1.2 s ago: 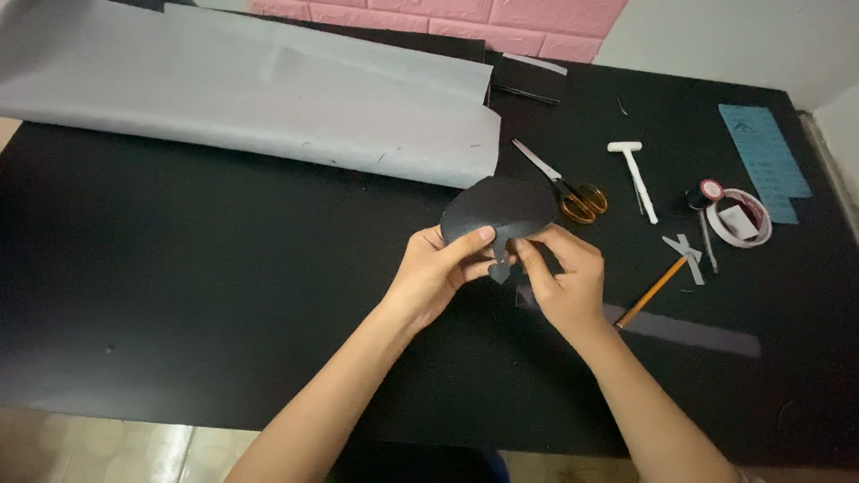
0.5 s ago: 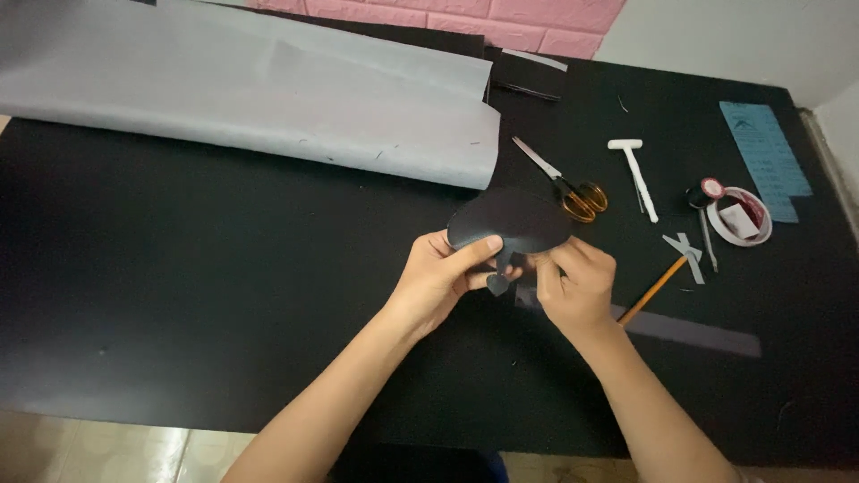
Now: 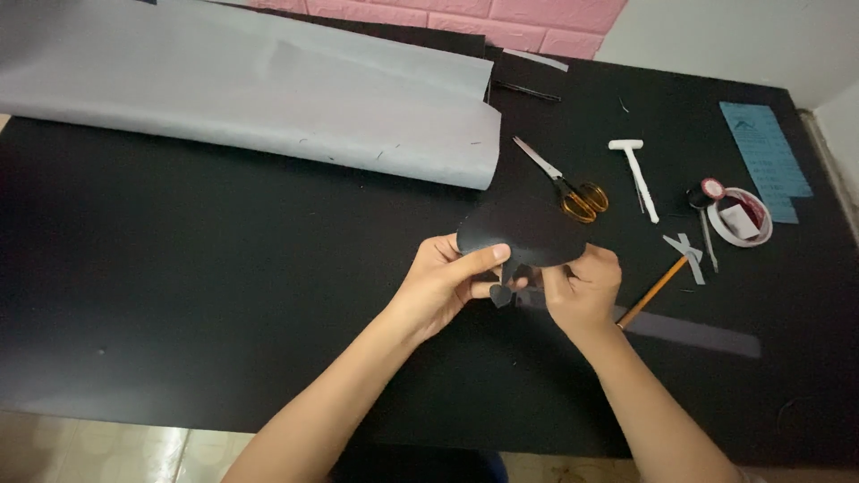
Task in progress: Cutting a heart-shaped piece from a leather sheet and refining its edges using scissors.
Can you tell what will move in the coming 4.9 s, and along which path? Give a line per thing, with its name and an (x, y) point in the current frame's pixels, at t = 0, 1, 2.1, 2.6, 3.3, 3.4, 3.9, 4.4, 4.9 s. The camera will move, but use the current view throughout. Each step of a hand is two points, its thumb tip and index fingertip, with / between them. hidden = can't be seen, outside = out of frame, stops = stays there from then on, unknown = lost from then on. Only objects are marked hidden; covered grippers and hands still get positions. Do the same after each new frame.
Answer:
black heart-shaped leather piece: (521, 232) (514, 228) (496, 211) (473, 206) (471, 206) (453, 196) (317, 156) (410, 164) (497, 207)
left hand: (509, 251)/(512, 253) (512, 254)/(512, 250) (499, 243)/(493, 239) (481, 225)/(475, 230) (477, 231)/(474, 230) (463, 219)/(457, 215) (341, 167)/(336, 167) (423, 190)/(420, 183) (502, 241)/(500, 235)
right hand: (553, 245)/(542, 270) (524, 238)/(525, 235) (498, 238)/(489, 257) (495, 254)/(506, 285) (581, 215)/(568, 230) (589, 210)/(580, 226) (750, 175)/(724, 193) (715, 191)/(709, 177) (527, 249)/(526, 242)

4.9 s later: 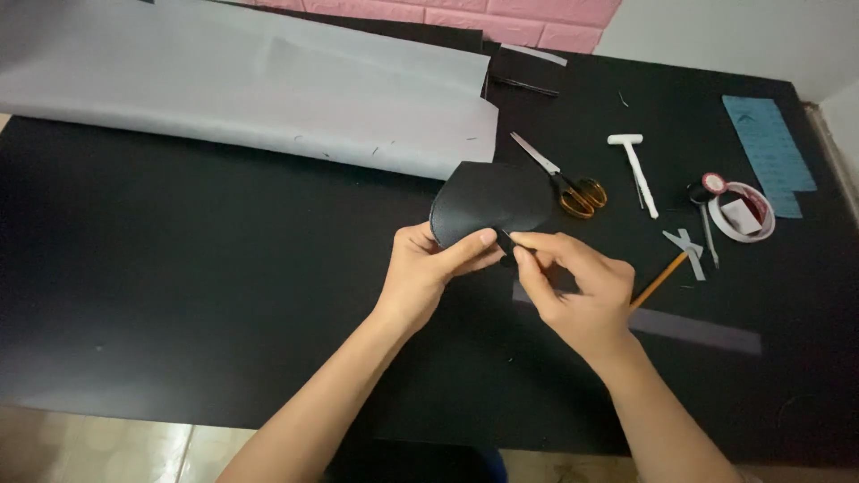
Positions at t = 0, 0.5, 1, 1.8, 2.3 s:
black heart-shaped leather piece: (490, 201) (492, 204) (491, 203) (490, 202) (502, 225)
left hand: (495, 236)/(493, 230) (494, 238)/(497, 229) (493, 238)/(495, 228) (493, 239)/(494, 232) (485, 252)/(494, 228)

